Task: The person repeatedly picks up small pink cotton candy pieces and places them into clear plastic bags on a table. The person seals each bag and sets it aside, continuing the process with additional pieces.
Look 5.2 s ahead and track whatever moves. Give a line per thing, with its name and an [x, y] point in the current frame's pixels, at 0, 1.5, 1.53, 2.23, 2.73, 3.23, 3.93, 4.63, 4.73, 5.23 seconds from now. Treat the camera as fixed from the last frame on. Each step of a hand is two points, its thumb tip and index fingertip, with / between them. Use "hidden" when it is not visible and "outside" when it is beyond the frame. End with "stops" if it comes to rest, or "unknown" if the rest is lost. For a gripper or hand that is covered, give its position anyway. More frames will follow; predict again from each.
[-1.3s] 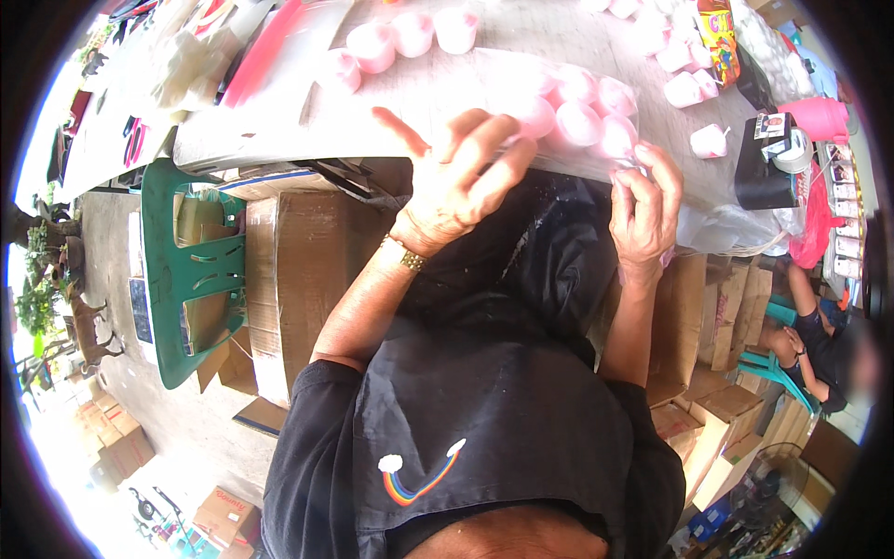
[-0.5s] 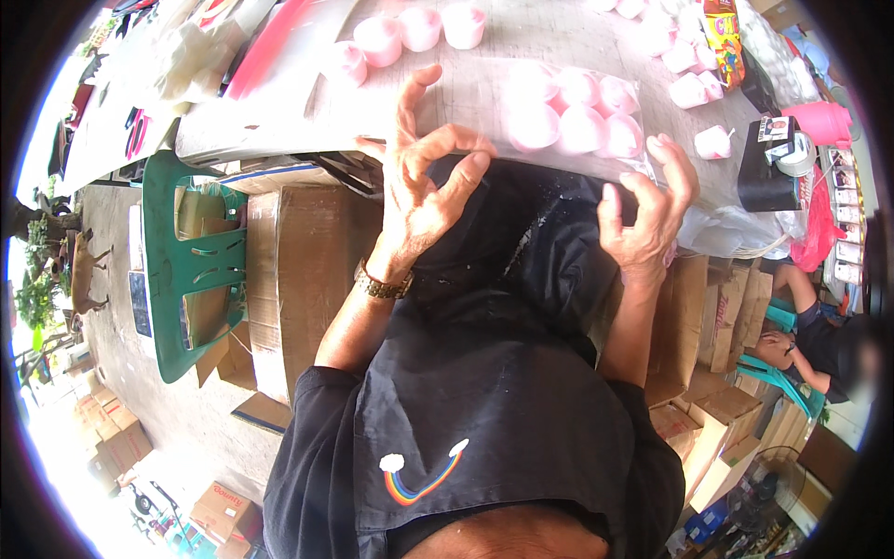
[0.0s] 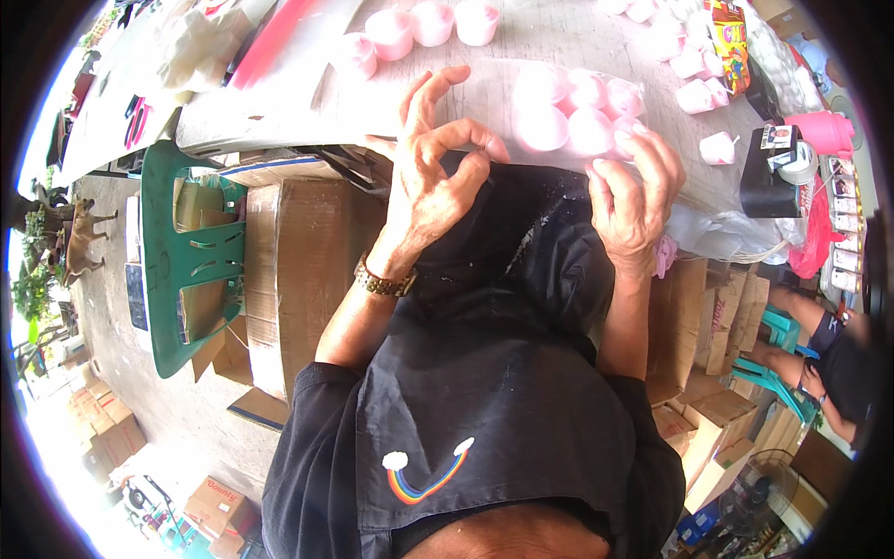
clear plastic bag of pink pieces: [576, 113] [572, 106] [572, 105] [568, 96] [564, 90] [566, 89] [562, 91] [571, 96] [571, 99] [568, 92]
left hand: [484, 162]/[498, 158] [556, 163]/[565, 160] [556, 164]/[565, 161] [555, 160]/[559, 153] [549, 156]/[556, 154] [553, 161]/[561, 158] [555, 158]/[560, 149] [551, 147]/[557, 140] [548, 149]/[554, 141] [538, 132]/[541, 132]
right hand: [594, 164]/[600, 162] [589, 162]/[590, 158] [589, 162]/[590, 158] [589, 157]/[591, 150] [585, 154]/[592, 150] [582, 155]/[586, 148] [584, 151]/[587, 137] [599, 157]/[600, 154] [612, 164]/[620, 158] [794, 219]/[797, 218]

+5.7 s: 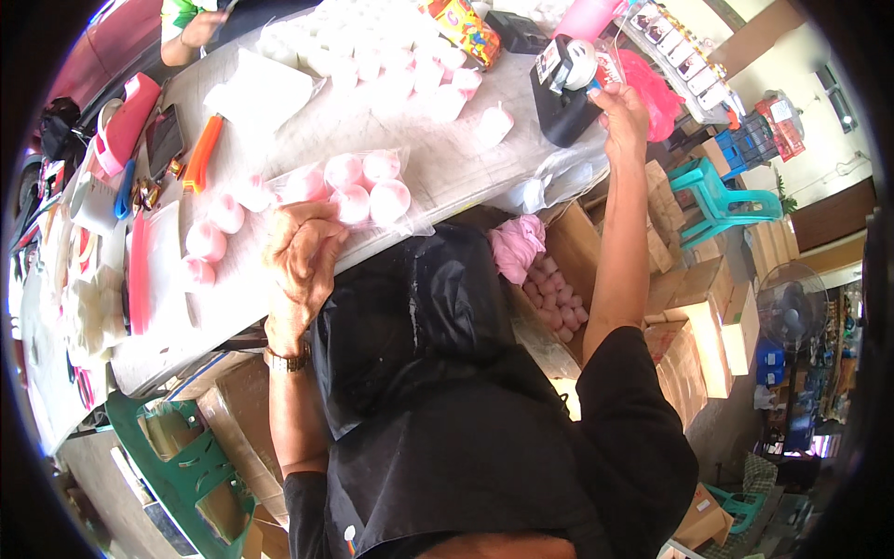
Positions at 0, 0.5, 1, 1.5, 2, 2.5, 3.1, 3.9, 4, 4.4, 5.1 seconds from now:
clear plastic bag of pink pieces: [341, 189] [342, 187] [355, 193] [349, 188] [349, 198] [351, 202] [360, 205] [360, 195] [365, 191] [362, 188] [356, 185]
strip of clear tape: [601, 87] [608, 117] [614, 122] [340, 217] [326, 212] hidden hidden hidden hidden hidden hidden
left hand: [340, 235]/[334, 231] [335, 232]/[329, 228] [345, 227]/[338, 216] [355, 210]/[349, 195] [362, 202]/[355, 184] [365, 199]/[354, 183] [359, 200]/[355, 187] [360, 202]/[351, 188] [358, 200]/[352, 188] [352, 207]/[345, 198] [352, 212]/[345, 204]
right hand: [591, 89]/[601, 83] [594, 124]/[607, 108] [614, 132]/[610, 110] [396, 209]/[326, 219] [376, 211]/[304, 226] [368, 205]/[305, 226] [394, 210]/[322, 217] [379, 196]/[319, 200] [385, 188]/[320, 181] [389, 178]/[340, 162] [401, 136]/[393, 120]

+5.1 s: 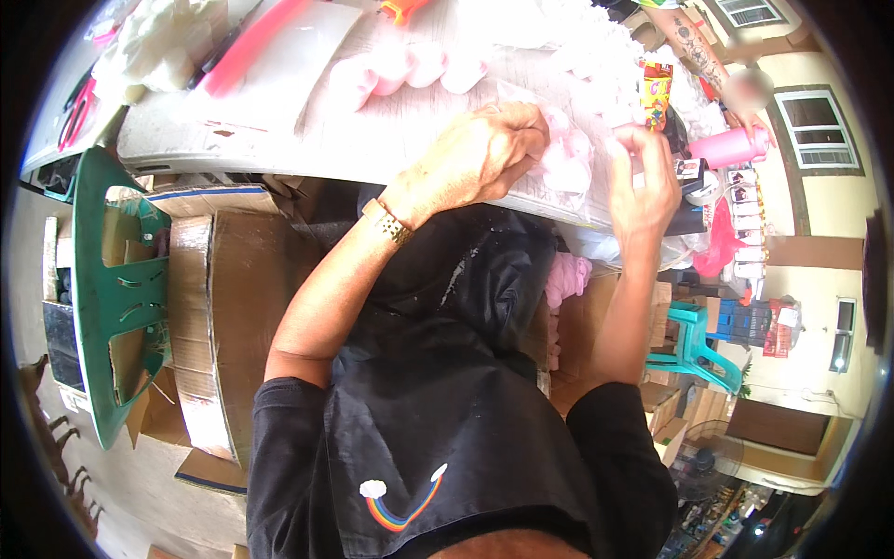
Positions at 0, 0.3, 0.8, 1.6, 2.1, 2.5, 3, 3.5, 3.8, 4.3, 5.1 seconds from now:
clear plastic bag of pink pieces: [553, 148] [550, 141] [539, 142] [548, 135] [541, 144] [542, 137] [538, 125] [538, 133] [538, 137] [533, 140] [423, 280]
left hand: [529, 163]/[532, 153] [531, 171]/[543, 151] [487, 182]/[529, 113] [494, 168]/[541, 123] [522, 204]/[553, 132] [527, 176]/[563, 122] [490, 172]/[492, 164] [494, 172]/[501, 150] [492, 178]/[522, 140] [475, 190]/[504, 178] [398, 281]/[397, 265]
right hand: [609, 147]/[617, 133] [586, 187]/[590, 174] [557, 206]/[563, 194] [540, 182]/[566, 169] [553, 203]/[571, 189] [556, 199]/[561, 189] [521, 164]/[538, 139] [527, 172]/[556, 136] [556, 206]/[576, 182] [557, 204]/[558, 195] [475, 271]/[476, 270]

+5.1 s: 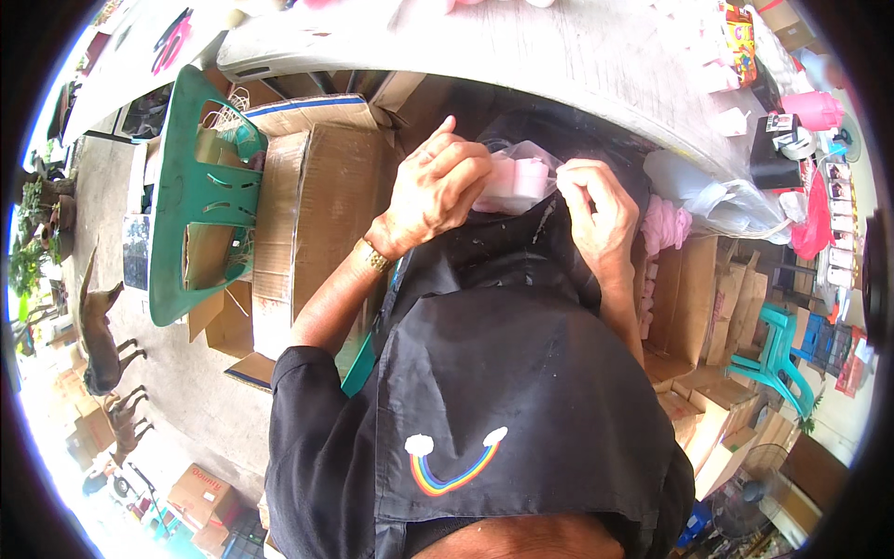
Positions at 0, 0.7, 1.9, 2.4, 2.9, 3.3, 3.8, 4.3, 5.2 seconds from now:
clear plastic bag of pink pieces: [514, 179] [512, 202] [521, 175] [525, 181] [514, 181] [518, 180] [518, 182] [512, 185] [507, 182]
left hand: [489, 180]/[488, 160] [500, 226]/[493, 164] [501, 170]/[522, 135] [498, 218]/[496, 164] [486, 219]/[489, 171] [472, 211]/[511, 171] [489, 196]/[517, 172] [507, 210]/[527, 159] [493, 218]/[507, 182]
right hand: [568, 176]/[568, 174] [555, 213]/[559, 199] [517, 227]/[521, 219] [549, 206]/[545, 193] [535, 207]/[540, 186] [537, 206]/[541, 180] [534, 206]/[536, 181] [531, 205]/[519, 183] [534, 214]/[514, 182]

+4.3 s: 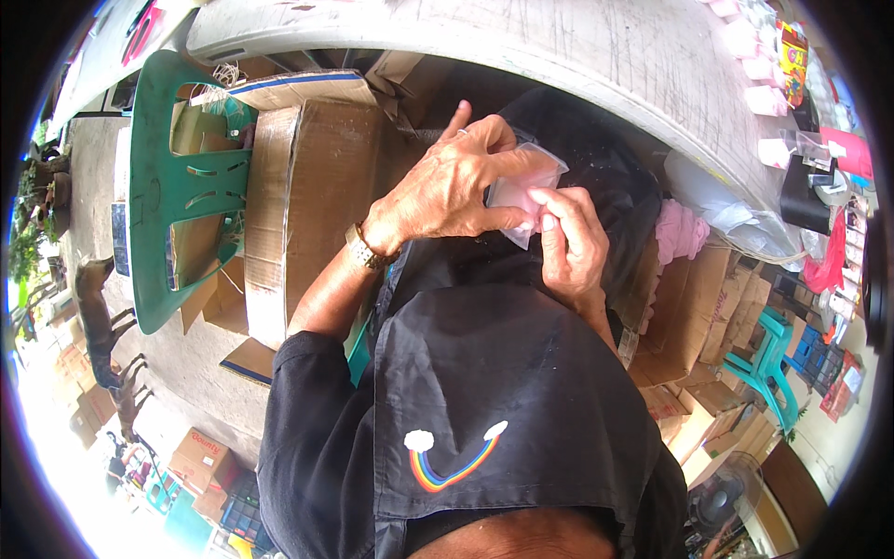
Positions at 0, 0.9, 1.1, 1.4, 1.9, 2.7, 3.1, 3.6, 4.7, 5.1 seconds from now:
clear plastic bag of pink pieces: [528, 190] [523, 186] [528, 187] [531, 183] [528, 177] [522, 188] [526, 177] [532, 177] stops
left hand: [520, 217]/[549, 162] [503, 224]/[523, 189] [505, 229]/[516, 196] [512, 228]/[527, 200] [502, 232]/[531, 180] [497, 237]/[541, 154] [488, 208]/[536, 145] [517, 229]/[538, 189] [524, 221]/[528, 200] [525, 213]/[519, 201]
right hand: [547, 214]/[537, 189] [549, 224]/[531, 187] [547, 219]/[537, 187] [537, 215]/[542, 193] [528, 216]/[530, 206] [520, 227]/[521, 213] [518, 225]/[522, 208] [525, 217]/[526, 205] [542, 214]/[544, 212] [539, 204]/[551, 200]

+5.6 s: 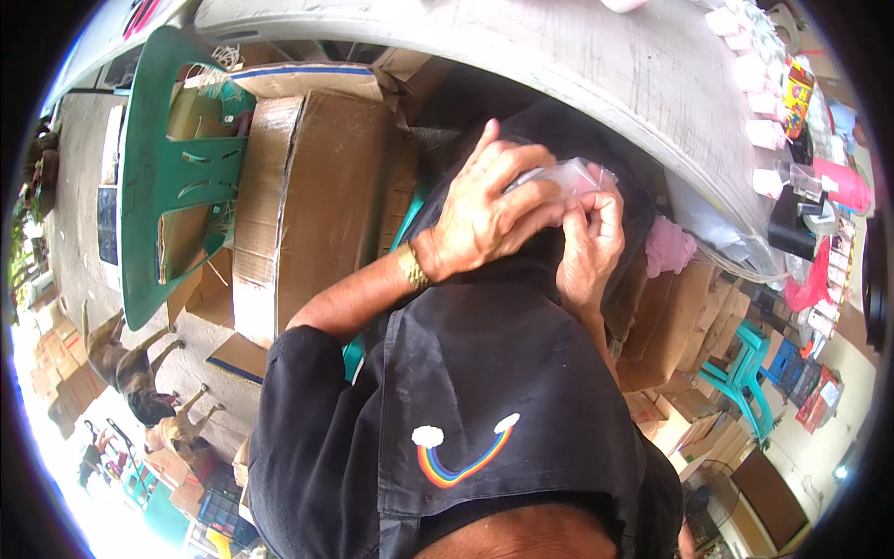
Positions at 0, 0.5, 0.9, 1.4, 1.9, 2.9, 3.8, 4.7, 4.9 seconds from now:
clear plastic bag of pink pieces: [567, 183] [572, 192] [542, 186] [539, 195] [538, 189] [545, 188] stops
left hand: [547, 217]/[555, 185] [541, 214]/[567, 185] [513, 181]/[533, 149] [518, 221]/[518, 190] [498, 247]/[518, 215] [491, 233]/[542, 212] [496, 230]/[541, 207] [526, 236]/[542, 200] [526, 234]/[543, 203]
right hand: [566, 199]/[575, 207] [579, 210]/[582, 205] [566, 237]/[593, 195] [582, 198]/[585, 198] [573, 170]/[586, 142] [555, 227]/[557, 214] [560, 221]/[561, 203] [576, 204]/[567, 171] [576, 209]/[566, 183]

